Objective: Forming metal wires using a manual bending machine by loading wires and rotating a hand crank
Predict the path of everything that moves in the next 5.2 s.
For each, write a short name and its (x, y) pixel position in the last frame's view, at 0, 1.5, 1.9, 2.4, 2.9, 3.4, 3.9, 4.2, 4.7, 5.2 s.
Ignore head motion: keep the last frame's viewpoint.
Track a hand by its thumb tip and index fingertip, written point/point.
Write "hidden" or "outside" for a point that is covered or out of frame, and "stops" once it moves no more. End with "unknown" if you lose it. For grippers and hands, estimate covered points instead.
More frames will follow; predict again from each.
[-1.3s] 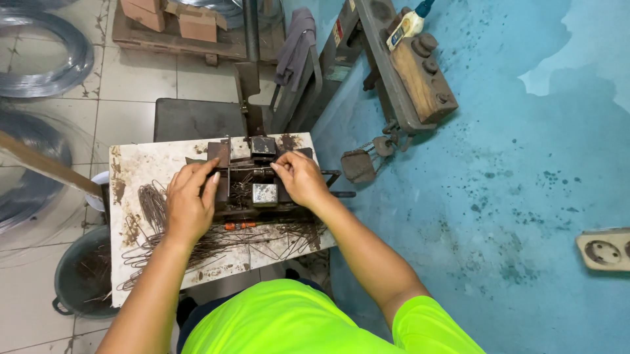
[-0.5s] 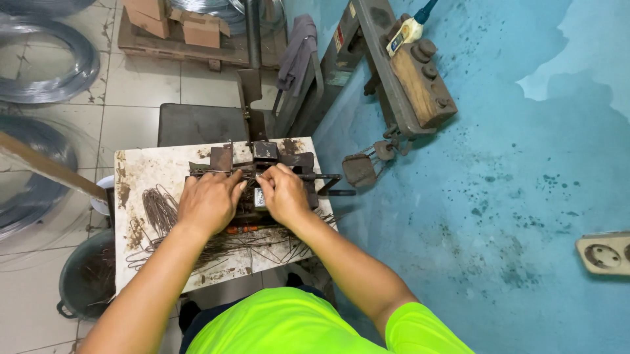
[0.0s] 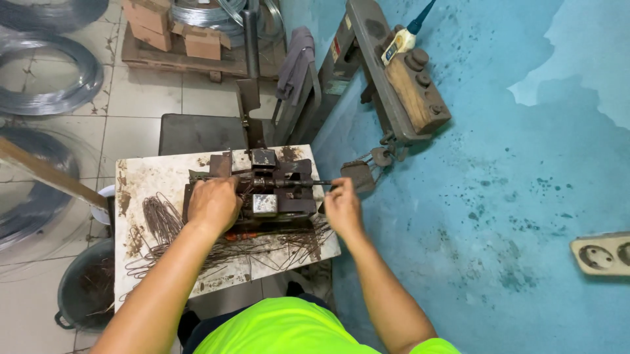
metal hand crank: (331, 183) (325, 210) (357, 180) (320, 182) (342, 147) (326, 204) (317, 158) (327, 200) (316, 162) (341, 187)
black metal clamp lever: (252, 77) (253, 76) (265, 128) (272, 195) stops
left hand: (234, 199)/(235, 192) (263, 59)/(228, 32) (300, 112)/(283, 119) (300, 234)/(292, 233) (298, 231)/(288, 234) (296, 226)/(288, 231) (295, 223)/(286, 230) (296, 226)/(288, 232) (297, 224)/(286, 231) (299, 226)/(291, 229)
right hand: (327, 198)/(332, 185) (322, 245)/(324, 220) (369, 204)/(362, 194) (316, 196)/(315, 185) (364, 150)/(363, 141) (338, 251)/(343, 240) (318, 157)/(318, 154) (342, 248)/(347, 245) (317, 161)/(319, 159) (348, 231)/(350, 224)

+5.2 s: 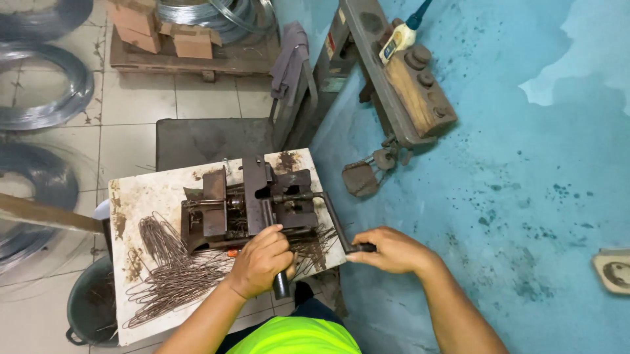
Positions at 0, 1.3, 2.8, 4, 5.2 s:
metal hand crank: (338, 228) (333, 203) stops
black metal clamp lever: (268, 215) (237, 91) stops
left hand: (297, 257)/(289, 260) (161, 196)/(157, 188) (156, 203)/(151, 209) (205, 215)/(204, 199) (230, 223)/(228, 210)
right hand: (350, 258)/(352, 246) (296, 262)/(298, 254) (285, 281)/(292, 281) (273, 197)/(270, 197) (326, 217)/(329, 203)

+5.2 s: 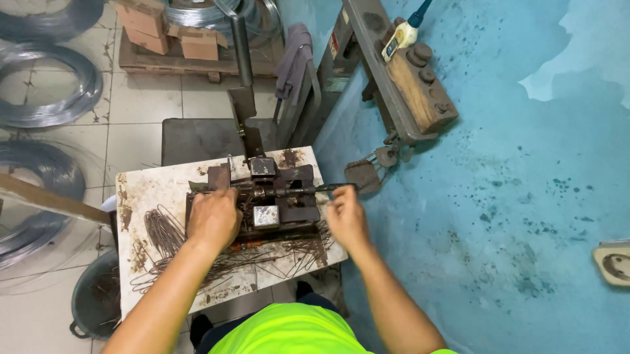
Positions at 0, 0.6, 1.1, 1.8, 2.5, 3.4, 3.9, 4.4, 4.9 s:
metal hand crank: (337, 187) (328, 192) (330, 203) (366, 192) (325, 199) (326, 212) (321, 154) (347, 178) (321, 189)
black metal clamp lever: (245, 86) (245, 86) (245, 86) (249, 90) (271, 205) stops
thin U-shaped wire: (238, 196) (240, 197) (240, 192) (216, 192) stops
left hand: (236, 215)/(234, 203) (233, 214)/(236, 178) (239, 215)/(241, 176) (274, 58)/(266, 56) (301, 255)/(289, 258) (303, 251)/(290, 257) stops
right hand: (329, 209)/(333, 195) (321, 202)/(317, 183) (321, 230)/(325, 217) (371, 228)/(361, 215) (332, 233)/(330, 225) (344, 249)/(339, 243) (332, 144)/(327, 136) (377, 208)/(372, 202) (323, 211)/(327, 209)

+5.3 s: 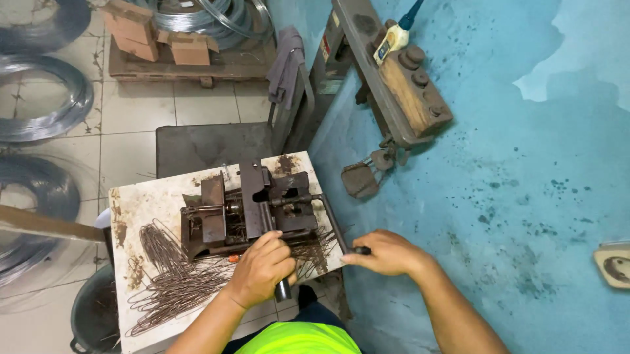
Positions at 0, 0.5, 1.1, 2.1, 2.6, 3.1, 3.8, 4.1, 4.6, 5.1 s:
metal hand crank: (337, 229) (357, 233) (335, 222) (320, 205) (320, 205) (320, 205) (320, 205) (320, 205) (320, 205) (326, 215)
black metal clamp lever: (267, 218) (244, 122) (234, 98) stops
thin U-shaped wire: hidden hidden hidden hidden (150, 234) (204, 233) (236, 209) (235, 206) (242, 211) (235, 210)
left hand: (301, 268)/(289, 269) (266, 114)/(242, 111) (236, 203)/(228, 198) (158, 242)/(152, 249) (154, 234)/(152, 242) (173, 225)/(169, 215) (197, 212)/(195, 206) (220, 225)/(218, 207) (237, 222)/(231, 210) (231, 228)/(229, 217)
right hand: (343, 260)/(353, 244) (362, 235)/(377, 255) (332, 239)/(345, 245) (253, 296)/(258, 290) (280, 293)/(289, 291) (249, 266)/(244, 249) (279, 211)/(276, 209) (268, 205)/(270, 206) (257, 218)/(257, 219) (304, 222)/(304, 211)

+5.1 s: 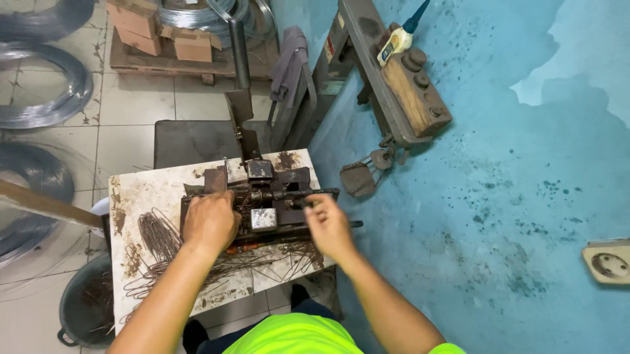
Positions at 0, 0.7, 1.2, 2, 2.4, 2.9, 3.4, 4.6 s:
metal hand crank: (333, 201) (323, 196) (323, 207) (348, 212) (322, 158) (332, 220) (318, 179) (337, 218)
black metal clamp lever: (242, 88) (242, 88) (242, 88) (247, 99) (267, 208) stops
thin U-shaped wire: (237, 200) (239, 199) (239, 200) (213, 196) stops
left hand: (233, 217)/(231, 206) (229, 222)/(232, 187) (234, 223)/(237, 185) (274, 74)/(260, 73) (304, 257)/(291, 258) (301, 254)/(286, 259) (302, 247)/(287, 256) (298, 249)/(286, 258)
right hand: (307, 212)/(307, 202) (318, 210)/(319, 205) (320, 223)/(322, 214) (364, 242)/(354, 228) (326, 137)/(327, 129) (351, 261)/(353, 256) (320, 176)/(317, 179) (364, 253)/(366, 250)

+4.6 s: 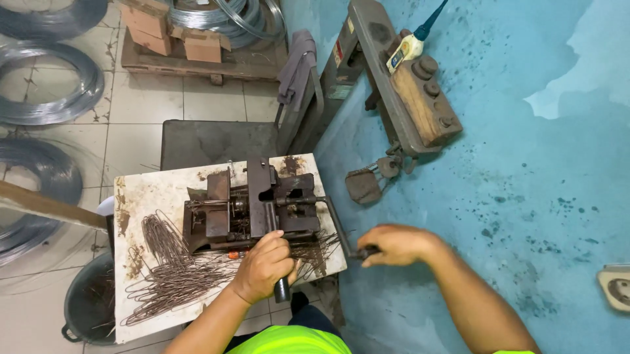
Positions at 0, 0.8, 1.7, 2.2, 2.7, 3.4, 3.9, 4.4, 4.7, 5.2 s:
metal hand crank: (340, 230) (328, 226) (396, 254) (380, 242) (354, 237) (313, 178) stops
black metal clamp lever: (271, 217) (271, 215) (257, 132) (247, 91) stops
left hand: (299, 261)/(286, 270) (301, 257)/(289, 265) (290, 128)/(262, 125) (246, 147)/(249, 126) (218, 203)/(224, 192) (158, 227)/(152, 224) (157, 225)/(154, 235) (158, 225)/(158, 227) (160, 218)/(161, 226) (146, 209)/(145, 210)
right hand: (366, 267)/(369, 263) (332, 259)/(331, 246) (367, 239)/(380, 259) (347, 245)/(358, 259) (342, 246)/(347, 243) (287, 278)/(286, 272) (294, 277)/(299, 272) (292, 275)/(296, 265) (293, 275)/(297, 270) (294, 274)/(298, 272)

